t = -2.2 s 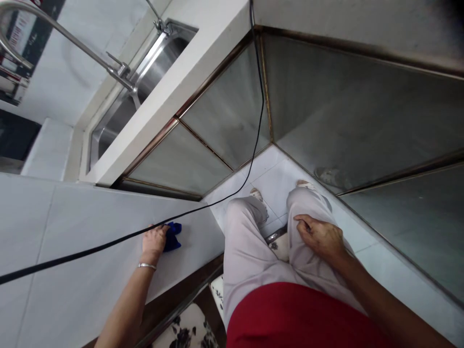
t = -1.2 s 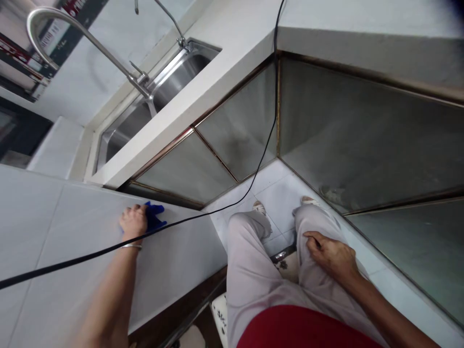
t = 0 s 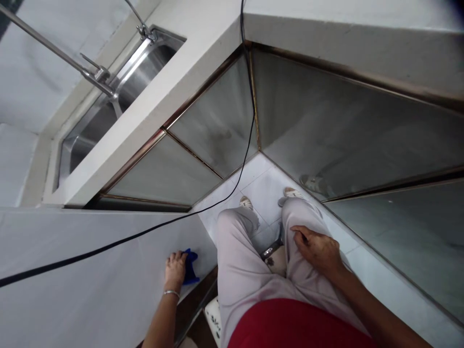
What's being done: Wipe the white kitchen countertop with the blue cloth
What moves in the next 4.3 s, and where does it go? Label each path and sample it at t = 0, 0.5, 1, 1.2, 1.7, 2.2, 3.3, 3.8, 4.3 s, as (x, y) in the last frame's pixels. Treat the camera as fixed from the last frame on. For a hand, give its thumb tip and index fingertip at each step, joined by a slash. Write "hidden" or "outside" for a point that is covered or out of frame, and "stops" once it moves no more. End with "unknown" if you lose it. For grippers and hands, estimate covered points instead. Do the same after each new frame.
blue cloth: (188, 267) (177, 270) (137, 233) (160, 249) (197, 285) (188, 257) (204, 259) (213, 275) (175, 244)
left hand: (180, 260)/(187, 255) (166, 275)/(169, 261) (127, 238)/(130, 226) (148, 249)/(153, 239) (188, 279)/(194, 273) (179, 250)/(185, 246) (198, 254)/(203, 253) (210, 268)/(209, 265) (166, 242)/(166, 241)
right hand: (297, 234)/(292, 228) (293, 234)/(287, 228) (297, 236)/(291, 229) (296, 236)/(290, 230) (299, 236)/(292, 229) (297, 235)/(291, 228) (281, 230)/(280, 226) (286, 231)/(284, 226) (293, 233)/(289, 227)

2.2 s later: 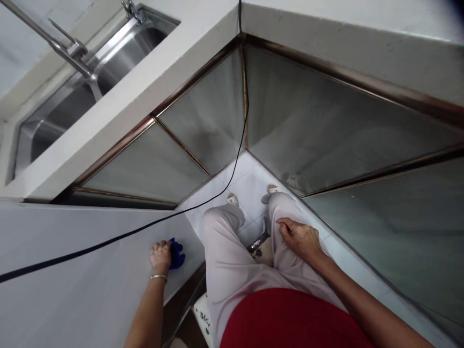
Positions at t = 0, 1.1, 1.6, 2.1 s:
blue cloth: (175, 254) (191, 256) (200, 271) (161, 242)
left hand: (165, 247)/(172, 244) (185, 252)/(191, 250) (198, 265)/(197, 262) (152, 239)/(151, 238)
right hand: (283, 226)/(278, 220) (269, 221)/(268, 219) (274, 222)/(271, 218) (280, 224)/(276, 219)

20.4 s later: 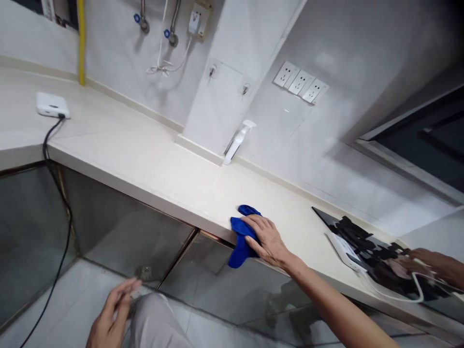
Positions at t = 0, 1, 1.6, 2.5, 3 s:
blue cloth: (244, 235) (198, 170) (224, 186) (190, 165) (148, 149)
left hand: (132, 299)/(134, 287) (162, 198)/(167, 184) (163, 197)/(166, 186) (138, 186)/(141, 180) (137, 187)/(140, 181)
right hand: (246, 239)/(241, 221) (195, 165)/(195, 161) (223, 181)/(222, 176) (187, 158)/(193, 160) (142, 142)/(149, 144)

